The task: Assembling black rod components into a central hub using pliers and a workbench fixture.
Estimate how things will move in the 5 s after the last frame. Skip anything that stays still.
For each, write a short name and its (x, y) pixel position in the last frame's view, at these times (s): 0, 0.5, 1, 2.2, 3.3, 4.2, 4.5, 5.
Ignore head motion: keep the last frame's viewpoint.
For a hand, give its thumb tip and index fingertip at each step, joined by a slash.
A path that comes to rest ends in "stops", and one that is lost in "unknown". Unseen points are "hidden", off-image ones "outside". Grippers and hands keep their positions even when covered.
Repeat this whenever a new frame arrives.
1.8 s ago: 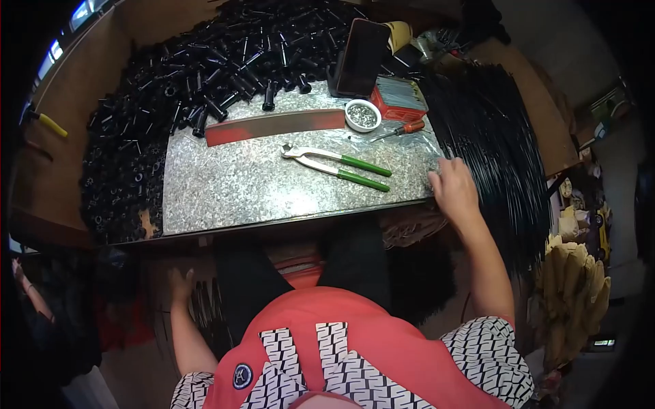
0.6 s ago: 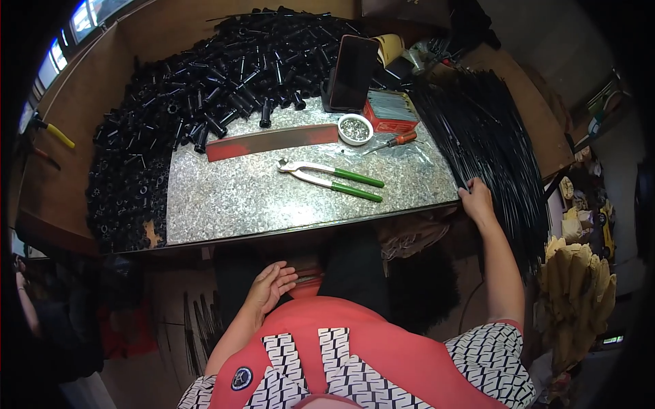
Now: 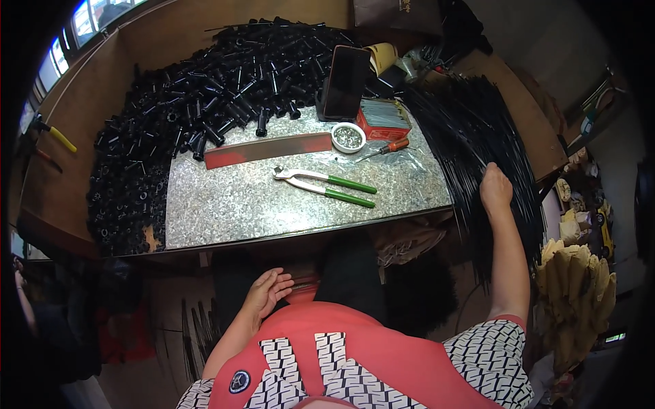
bundle of black umbrella ribs: (473, 153) (495, 123) (508, 83) (257, 116) (212, 159) (242, 121) (251, 198) (266, 198)
left hand: (274, 272)/(281, 269) (273, 272)/(281, 270) (293, 285)/(295, 280) (242, 183)/(191, 137) (226, 166)/(209, 115) (245, 86)/(252, 67) (262, 217)/(281, 194) (287, 260)/(284, 212)
right hand: (489, 171)/(491, 174) (507, 150)/(510, 159) (514, 124)/(517, 134) (334, 173)/(355, 150) (306, 248)/(280, 207) (295, 238)/(282, 214) (287, 265)/(288, 266) (294, 258)/(288, 243)

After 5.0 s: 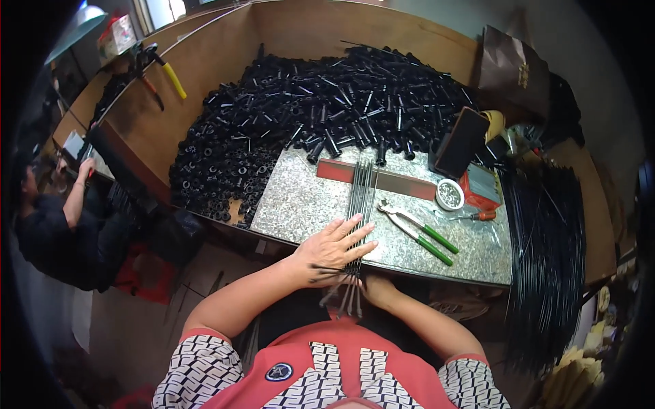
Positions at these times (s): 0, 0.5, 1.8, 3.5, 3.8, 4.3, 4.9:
bundle of black umbrella ribs: (357, 220) (370, 215) (375, 213) (368, 221) (372, 214) stops
green-handled pliers: (418, 230) (410, 227) (445, 229) stops
left hand: (360, 284)/(376, 241) (377, 284)/(386, 239) (364, 269)/(381, 224) (368, 269)/(378, 230) (374, 274)/(383, 228) (362, 259)/(385, 230) (369, 271)/(386, 228)
right hand: (355, 282)/(356, 267) (428, 252)/(431, 235) (368, 277)/(364, 260) (385, 249)/(375, 229) (400, 160)/(399, 156) (387, 141)/(391, 143) (467, 151)/(469, 149)

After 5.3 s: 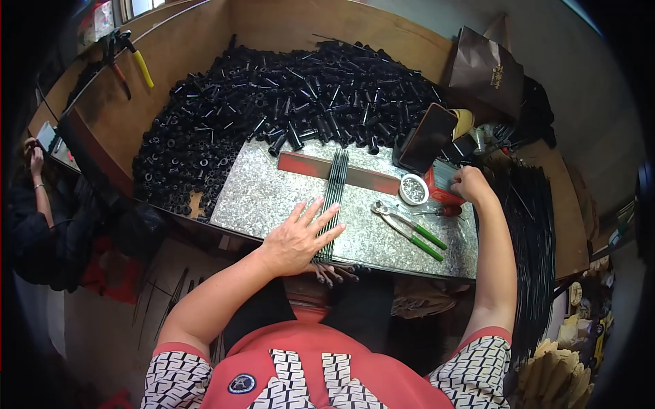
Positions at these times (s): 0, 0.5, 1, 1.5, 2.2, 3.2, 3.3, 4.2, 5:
left hand: (327, 264)/(344, 224) (332, 271)/(341, 223) (333, 268)/(339, 221) (326, 249)/(341, 220) (329, 254)/(340, 221) (331, 269)/(340, 219) stops
right hand: (454, 189)/(455, 181) (454, 189)/(456, 187) (397, 173)/(387, 162) (375, 169)/(365, 161) (372, 166)/(365, 161) (369, 167)/(370, 167) (369, 166)/(370, 166) (367, 165)/(364, 162) (370, 164)/(357, 156)

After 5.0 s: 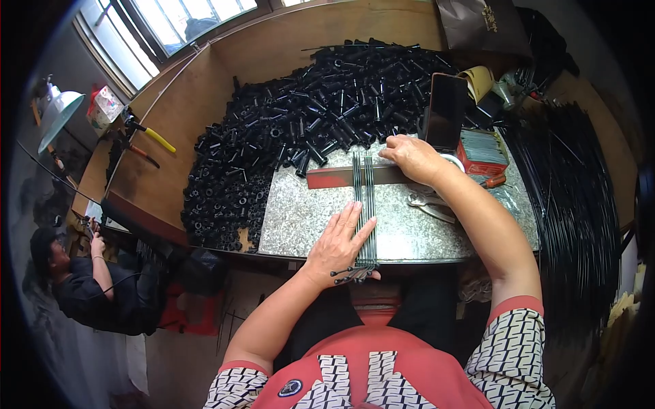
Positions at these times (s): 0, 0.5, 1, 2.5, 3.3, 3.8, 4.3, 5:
left hand: (380, 274)/(374, 217) (379, 273)/(374, 216) (380, 274)/(372, 216) (376, 277)/(369, 216) (360, 245)/(372, 215) (368, 259)/(373, 215) (367, 266)/(373, 215) (374, 268)/(371, 213)
right hand: (396, 157)/(381, 153) (392, 157)/(365, 150) (390, 157)/(366, 151) (385, 162)/(363, 154) (392, 160)/(369, 153) (389, 163)/(374, 155) (383, 164)/(371, 153) (390, 163)/(372, 151)

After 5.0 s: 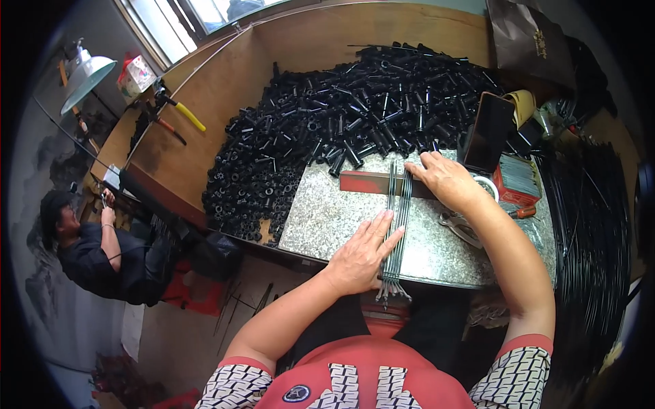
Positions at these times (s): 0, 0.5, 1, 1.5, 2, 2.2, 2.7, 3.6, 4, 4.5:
left hand: (393, 281)/(400, 226) (393, 288)/(400, 225) (388, 279)/(399, 223) (399, 288)/(408, 229) (404, 286)/(414, 236) (400, 285)/(411, 233) (385, 270)/(409, 234) unknown
right hand: (426, 177)/(410, 161) (435, 172)/(431, 169) (433, 172)/(424, 166) (430, 166)/(417, 157) (525, 171)/(524, 166) (526, 173)/(525, 170) (527, 181)/(530, 176) (436, 171)/(421, 159) stops

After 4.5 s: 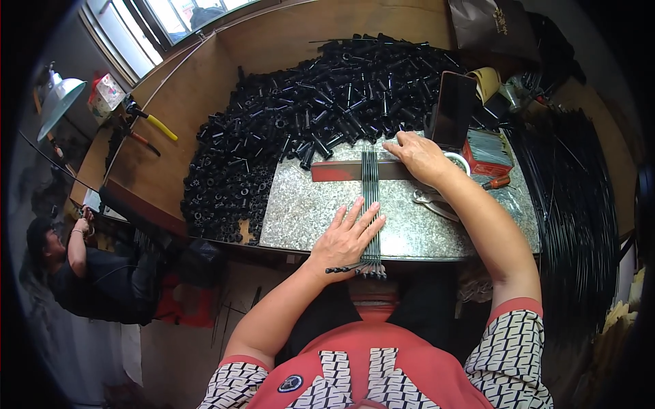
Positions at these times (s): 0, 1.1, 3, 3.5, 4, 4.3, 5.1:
bundle of black umbrella ribs: (370, 208) hidden (350, 240) (349, 236) (346, 235) (348, 235) (354, 234)
thin metal wire: hidden hidden (417, 220) (390, 230) (394, 229) (399, 229) (400, 234)
right hand: (400, 153)/(389, 146) (395, 153)/(381, 145) (464, 221)/(439, 200) (433, 236)/(394, 218) (435, 231)/(395, 217) (442, 240)/(403, 218) (442, 246)/(406, 223)

